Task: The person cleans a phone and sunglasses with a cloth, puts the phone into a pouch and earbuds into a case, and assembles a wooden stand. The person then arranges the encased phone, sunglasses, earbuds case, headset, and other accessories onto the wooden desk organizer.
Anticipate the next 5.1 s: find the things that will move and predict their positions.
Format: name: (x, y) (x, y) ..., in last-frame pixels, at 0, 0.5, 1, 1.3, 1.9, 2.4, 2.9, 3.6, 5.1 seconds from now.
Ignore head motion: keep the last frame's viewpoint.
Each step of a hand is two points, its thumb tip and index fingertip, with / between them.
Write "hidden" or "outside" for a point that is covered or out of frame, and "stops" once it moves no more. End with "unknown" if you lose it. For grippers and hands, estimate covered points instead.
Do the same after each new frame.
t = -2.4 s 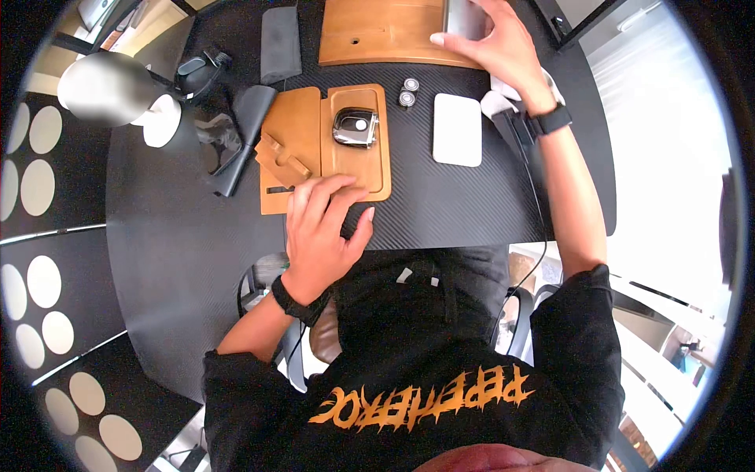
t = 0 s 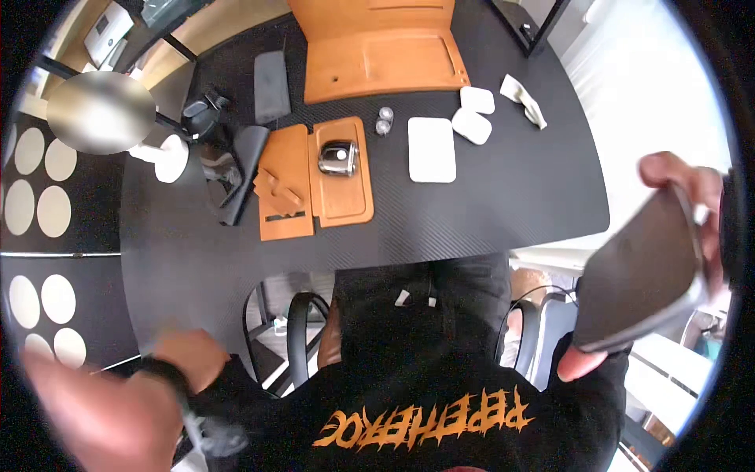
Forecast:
silver metal tin lid: (639, 269) (428, 243) (481, 175) (483, 176) (473, 182) (487, 185) (502, 191) (413, 184) (404, 165)
metal tin base with dark interior: (645, 277) (416, 244) (403, 214) (416, 222) (418, 207) (407, 195) (404, 188) (393, 189) (386, 180)
white rectangular power bank: (432, 150) (432, 150) (432, 150) (432, 150) (432, 150) (441, 138) (433, 127) stops
white squarish earbud case: (477, 100) (477, 100) (477, 100) (477, 100) (477, 100) (477, 100) (477, 100) (477, 100) (500, 84)

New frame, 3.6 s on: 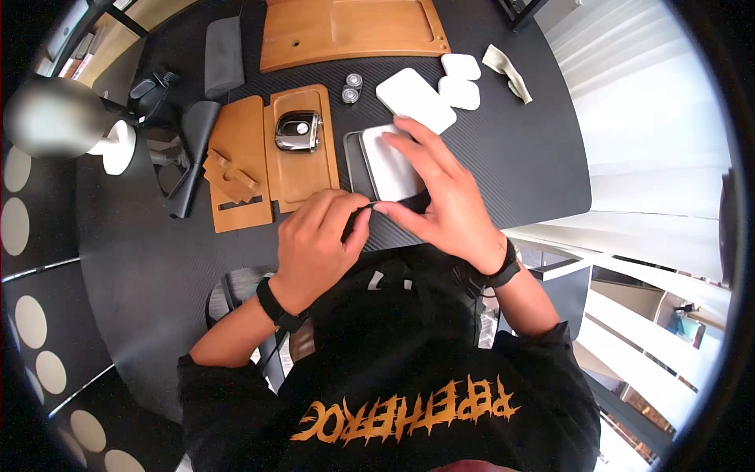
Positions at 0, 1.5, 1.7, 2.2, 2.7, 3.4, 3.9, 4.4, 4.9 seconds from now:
silver metal tin lid: (392, 163) (386, 144) stops
white squarish earbud case: (461, 66) (485, 53) (497, 51) (491, 54) (366, 185) (374, 196) (404, 175) (493, 79) (483, 73)
pair of white earbuds: hidden hidden hidden hidden hidden (355, 213) (360, 201) (370, 207) (371, 207)
left hand: (361, 213)/(360, 202) (362, 216)/(362, 195) (362, 216)/(363, 195) (363, 216)/(362, 190) (372, 231)/(336, 173) (368, 226)/(350, 199) (357, 214)/(346, 197) (364, 220)/(354, 203) (364, 221)/(357, 201)
right hand: (388, 206)/(391, 141) (472, 61)/(475, 39) (479, 55)/(485, 39) (471, 47)/(484, 38) (368, 186)/(359, 162) (367, 200)/(367, 177) (402, 171)/(400, 154) (490, 68)/(489, 64) (435, 145)/(435, 119)

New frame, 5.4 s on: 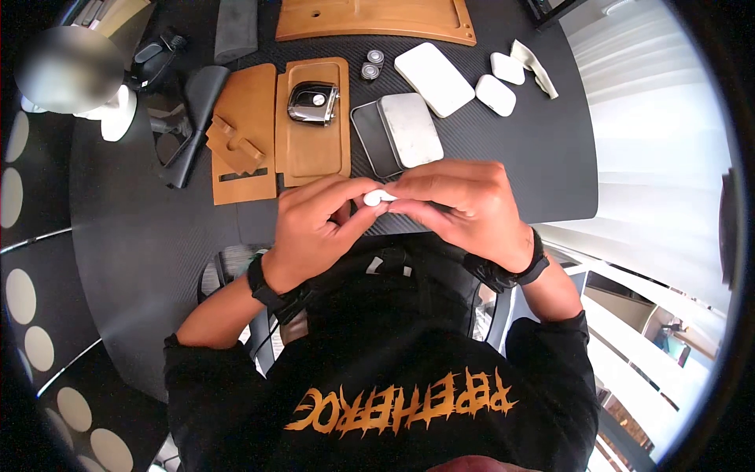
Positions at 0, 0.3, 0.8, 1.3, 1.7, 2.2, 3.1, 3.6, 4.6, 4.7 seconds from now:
pair of white earbuds: (379, 197) (436, 137) (490, 80) (478, 90) stops
chrome and black compact shaver: (313, 103) (313, 103) (313, 103) (313, 103) (313, 103) (313, 103) (506, 155) (518, 156) stops
gray folding glasses case: (236, 29) (236, 29) (236, 29) (236, 29) (236, 29) (236, 29) (236, 29) (236, 29) (241, 14) (236, 12)
left hand: (375, 208)/(372, 187) (372, 204)/(375, 179) (375, 202)/(383, 181) (377, 203)/(385, 184) (380, 209)/(382, 193) (390, 228)/(371, 225) (390, 226)/(369, 228) (388, 208)/(379, 201) (223, 24)/(209, 3) (214, 26)/(210, 2)
right hand: (396, 210)/(393, 193) (448, 145)/(450, 135) (496, 85)/(502, 83) (494, 84)/(502, 74) (457, 136)/(463, 119) (326, 124)/(328, 74) (509, 187)/(526, 145) (517, 185)/(540, 153) (518, 178)/(552, 153) (518, 178)/(550, 153)

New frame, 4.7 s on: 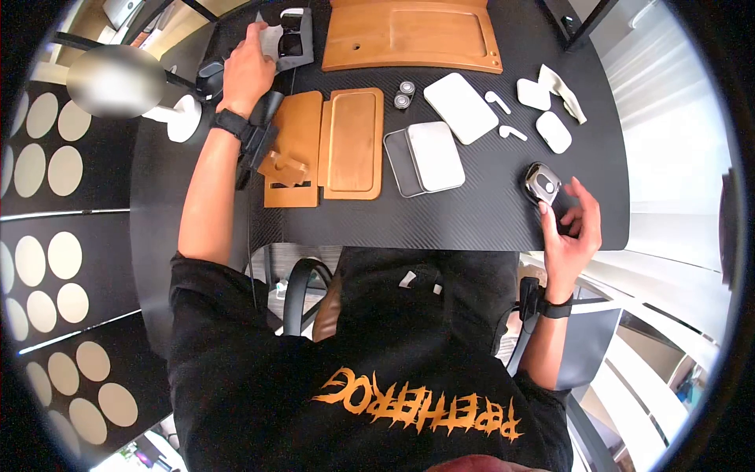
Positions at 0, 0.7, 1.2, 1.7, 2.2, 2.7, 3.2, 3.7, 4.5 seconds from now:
gray folding glasses case: (287, 41) (280, 47) (279, 44) (280, 39) (271, 63) stops
black sunglasses: (290, 33) (280, 32) (295, 35) (305, 57) stops
small notched wooden bracket: (284, 165) (284, 165) (284, 165) (284, 165) (284, 165) (269, 178) (285, 198) (297, 175) (291, 195)
left hand: (267, 53)/(262, 32) (265, 38)/(262, 55) (275, 45)/(261, 57) (288, 49)/(264, 39) (305, 182)/(296, 140) (282, 183)/(262, 176) (254, 171)/(249, 177) (275, 187)/(281, 147) (274, 200)/(276, 179)

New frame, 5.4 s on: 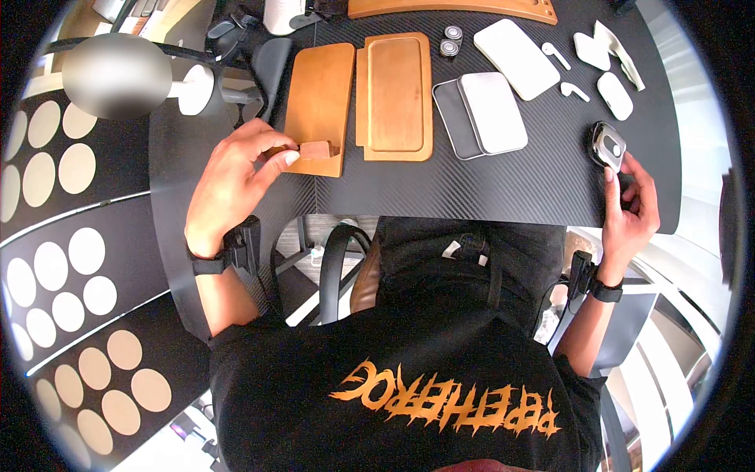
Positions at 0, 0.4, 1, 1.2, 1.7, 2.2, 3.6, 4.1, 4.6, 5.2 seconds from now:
small notched wooden bracket: (309, 150) (309, 152) (309, 152) (309, 152) (308, 134) (332, 21) outside stops
flat slotted wooden board: (319, 109) (318, 109) (315, 114) (315, 113) (284, 76) outside outside stops
small wooden tray shelf: (395, 97) (395, 97) (395, 97) (395, 97) (395, 97) (395, 97) (395, 97) (395, 97) (473, 175) outside
left hand: (291, 155)/(290, 145) (290, 153)/(290, 141) (294, 152)/(291, 145) (296, 158)/(291, 147) (295, 149)/(287, 129) (322, 29)/(308, 16) (394, 3)/outside (396, 169)/(382, 34) (443, 254)/(503, 146) (389, 180)/(354, 105)
right hand: (607, 169)/(626, 154) (608, 170)/(627, 155) (608, 169)/(626, 154) (608, 169)/(626, 154) (609, 169)/(627, 154) (607, 175)/(627, 158) (606, 176)/(627, 160) (609, 177)/(633, 159) (521, 178)/(503, 182) outside

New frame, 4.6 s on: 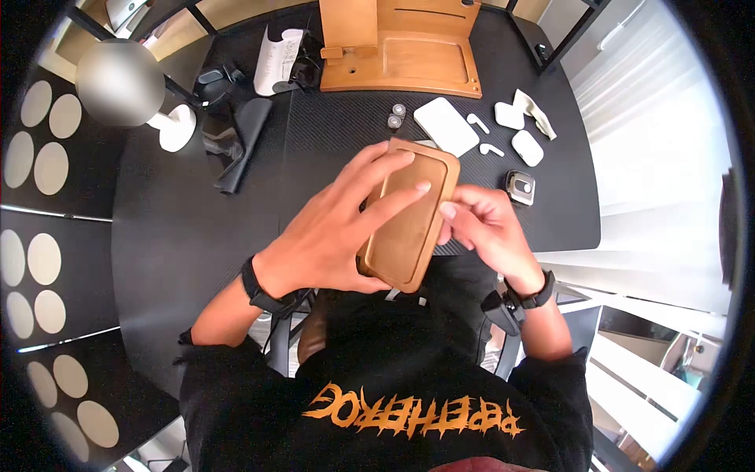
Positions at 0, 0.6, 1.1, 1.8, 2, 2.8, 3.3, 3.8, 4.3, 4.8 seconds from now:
silver metal tin lid: (426, 170) (426, 170) (426, 170) (426, 170) (426, 170) (425, 171) (384, 176) (421, 187) (410, 207) (407, 185)
metal tin base with dark interior: (396, 176) (396, 176) (396, 176) (396, 176) (396, 176) (396, 176) (396, 176) (396, 176) (367, 181) (366, 182)
small wooden tray shelf: (408, 215) (434, 30) (431, 28) (430, 25) (430, 25) (424, 27) stops
left hand: (388, 274)/(426, 183) (342, 223)/(322, 162) (340, 219)/(322, 160) (340, 219)/(323, 161) (341, 218)/(323, 161) (340, 218)/(327, 165) (341, 219)/(327, 166) (351, 234)/(350, 183) (351, 236)/(351, 194) (350, 233)/(346, 194)
right hand: (442, 207)/(429, 214) (462, 47)/(447, 50) (455, 44)/(446, 47) (456, 38)/(444, 44) (454, 38)/(441, 50) (434, 203)/(412, 136) (392, 209)/(371, 143) (422, 218)/(404, 150) (418, 242)/(388, 166) (413, 223)/(396, 147)

